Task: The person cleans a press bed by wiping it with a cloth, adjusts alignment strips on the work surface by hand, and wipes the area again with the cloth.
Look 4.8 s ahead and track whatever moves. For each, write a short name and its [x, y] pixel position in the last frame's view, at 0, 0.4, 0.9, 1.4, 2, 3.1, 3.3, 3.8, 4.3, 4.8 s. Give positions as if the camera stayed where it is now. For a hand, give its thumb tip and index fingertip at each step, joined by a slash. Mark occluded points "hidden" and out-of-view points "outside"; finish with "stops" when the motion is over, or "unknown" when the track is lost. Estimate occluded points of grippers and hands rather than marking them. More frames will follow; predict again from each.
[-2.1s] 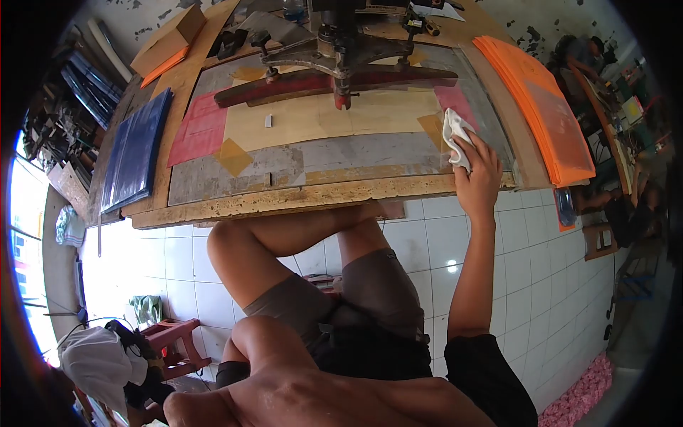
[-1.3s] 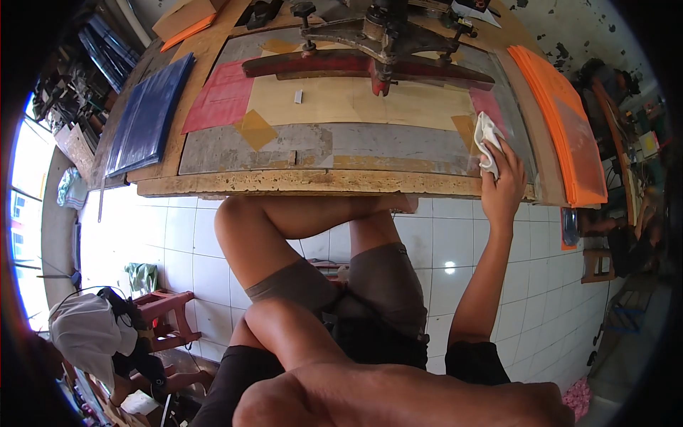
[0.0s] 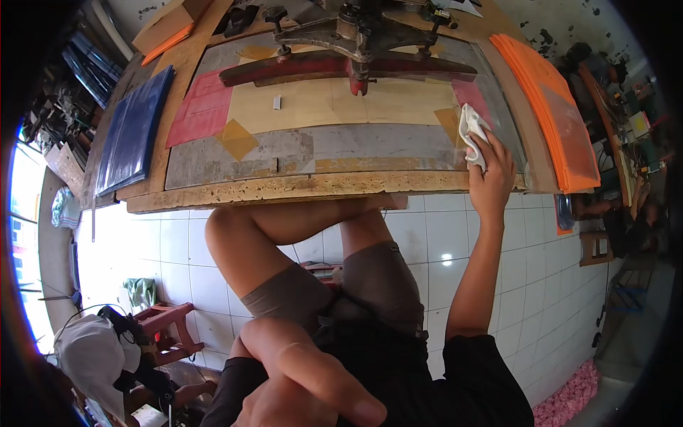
white wiping cloth: [473, 133] [472, 134] [472, 133] [470, 138] [445, 180] [504, 127] [535, 121] [542, 138] stops
clear plastic sheet: [397, 151] [397, 151] [397, 151] [397, 151] [394, 147] [418, 163] [424, 182] [405, 263] [348, 92] [344, 152]
right hand: [470, 158]/[471, 135] [470, 157]/[471, 135] [470, 158]/[472, 136] [471, 165]/[471, 141] [432, 206]/[434, 183] [511, 146]/[507, 121] [535, 141]/[535, 112] [493, 262]/[484, 251] [449, 114]/[445, 103] [438, 132]/[440, 121]

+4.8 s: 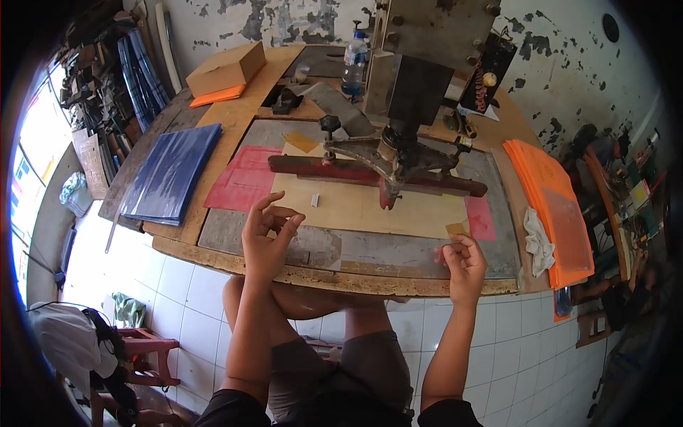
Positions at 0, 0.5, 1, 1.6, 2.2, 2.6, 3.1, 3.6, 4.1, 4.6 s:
clear plastic sheet: [365, 254] [362, 256] [363, 261] [365, 261] [370, 263] [373, 265] [377, 257] [382, 251] stops
left hand: [299, 219]/[281, 193] [295, 217]/[277, 197] [297, 215]/[284, 197] [301, 216]/[293, 201] [307, 230]/[310, 224] [309, 237]/[316, 227] [316, 245]/[323, 231] [332, 246]/[326, 213] [334, 248]/[327, 221] [336, 246]/[327, 219]
right hand: [446, 247]/[449, 237] [442, 247]/[444, 239] [442, 249]/[444, 241] [443, 247]/[446, 239] [442, 246]/[438, 245] [442, 248]/[437, 246] [442, 248]/[439, 244] [441, 235]/[439, 215] [446, 235]/[443, 229] [445, 235]/[442, 226]

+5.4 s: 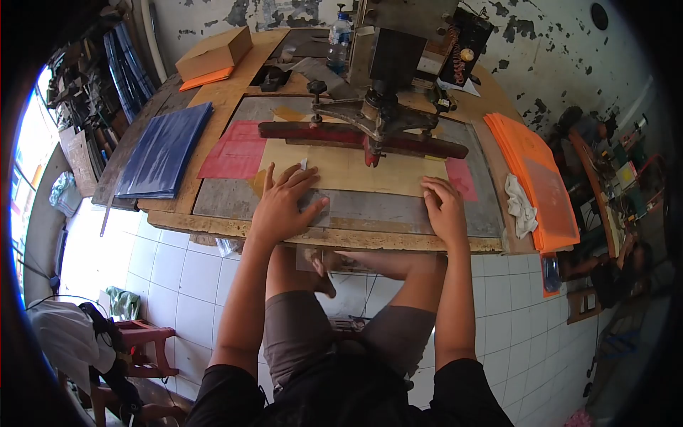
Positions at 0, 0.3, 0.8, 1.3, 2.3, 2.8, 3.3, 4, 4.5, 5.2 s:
left hand: [324, 203]/[315, 179] [325, 201]/[315, 179] [324, 201]/[315, 179] [302, 216]/[294, 193] [290, 248]/[273, 231] stops
right hand: [426, 193]/[424, 185] [427, 192]/[424, 185] [426, 194]/[425, 186] [434, 206]/[435, 193] [441, 254]/[449, 234] stops

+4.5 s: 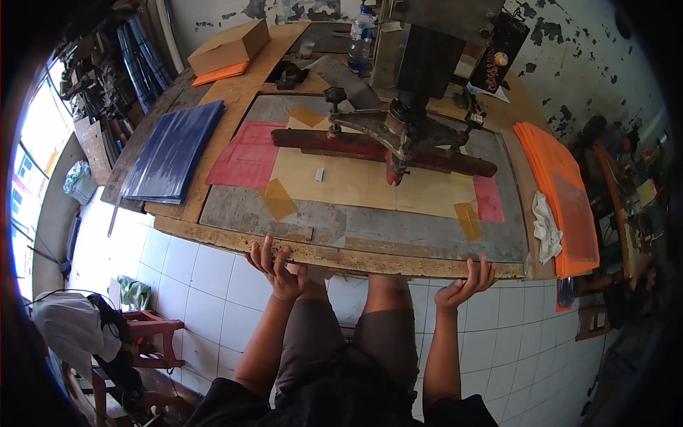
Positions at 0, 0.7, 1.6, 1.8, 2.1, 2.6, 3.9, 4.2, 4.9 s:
clear plastic sheet: [379, 234] [379, 234] [378, 233] [379, 234] [381, 234] [381, 234] [380, 218] [385, 195] [384, 197]
right hand: [461, 280]/[470, 260] [461, 281]/[471, 260] [461, 281]/[470, 260] [461, 280]/[470, 260] [460, 280]/[470, 260] [460, 281]/[469, 260] [446, 202]/[456, 179] [446, 172]/[451, 156] [447, 176]/[448, 172]

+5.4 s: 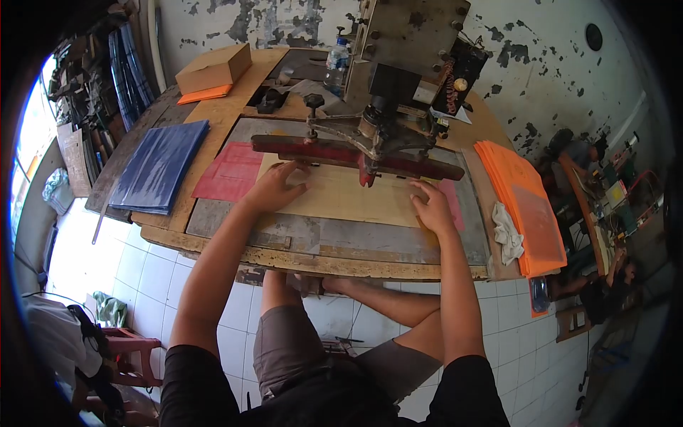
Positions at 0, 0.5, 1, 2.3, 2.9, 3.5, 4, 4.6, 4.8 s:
clear plastic sheet: [354, 212] [355, 216] [355, 218] [355, 239] [357, 241] [355, 241] [356, 241] [351, 242] [351, 240]
left hand: [306, 188]/[307, 169] [312, 199]/[320, 181] [317, 198]/[322, 187] [300, 226]/[304, 212] [309, 231]/[305, 199] [307, 232]/[305, 204] [308, 229]/[306, 202] [294, 230]/[292, 209] [280, 243]/[275, 221]
right hand: [412, 197]/[411, 185] [400, 202]/[397, 186] [393, 202]/[390, 190] [414, 227]/[413, 216] [411, 226]/[412, 206] [412, 226]/[414, 209] [412, 226]/[414, 209] [416, 236]/[417, 224] [420, 239]/[422, 227]

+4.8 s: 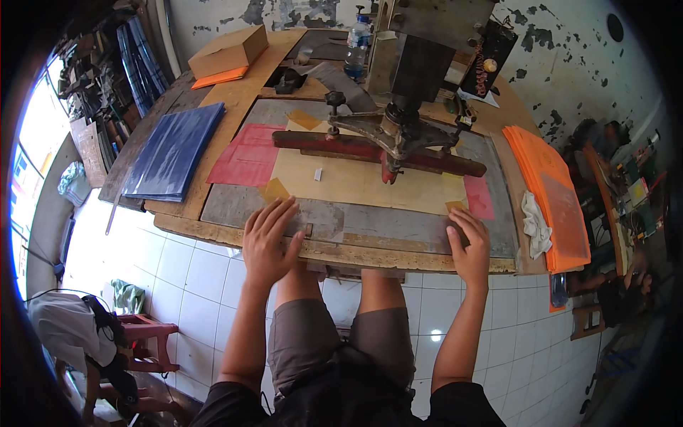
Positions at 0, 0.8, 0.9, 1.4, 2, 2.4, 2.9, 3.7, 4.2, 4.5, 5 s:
clear plastic sheet: [377, 228] [376, 228] [376, 228] [376, 228] [375, 231] [376, 231] [369, 232] [357, 252] [360, 296] [359, 300] [365, 271]
left hand: [300, 231]/[295, 207] [301, 258]/[280, 249] [301, 257]/[280, 249] [300, 258]/[280, 249] [299, 257]/[280, 247] [298, 258]/[280, 246] [302, 258]/[280, 245] [300, 259]/[280, 244] [298, 258]/[277, 243] [301, 258]/[279, 243] [286, 256]/[283, 237]
right hand: [449, 229]/[452, 216] [457, 226]/[459, 217] [457, 226]/[459, 218] [456, 227]/[459, 218] [455, 227]/[458, 219] [455, 228]/[458, 220] [412, 276]/[426, 246] [417, 262]/[405, 247] [417, 317]/[410, 305] [404, 325]/[403, 310] [428, 281]/[434, 258]

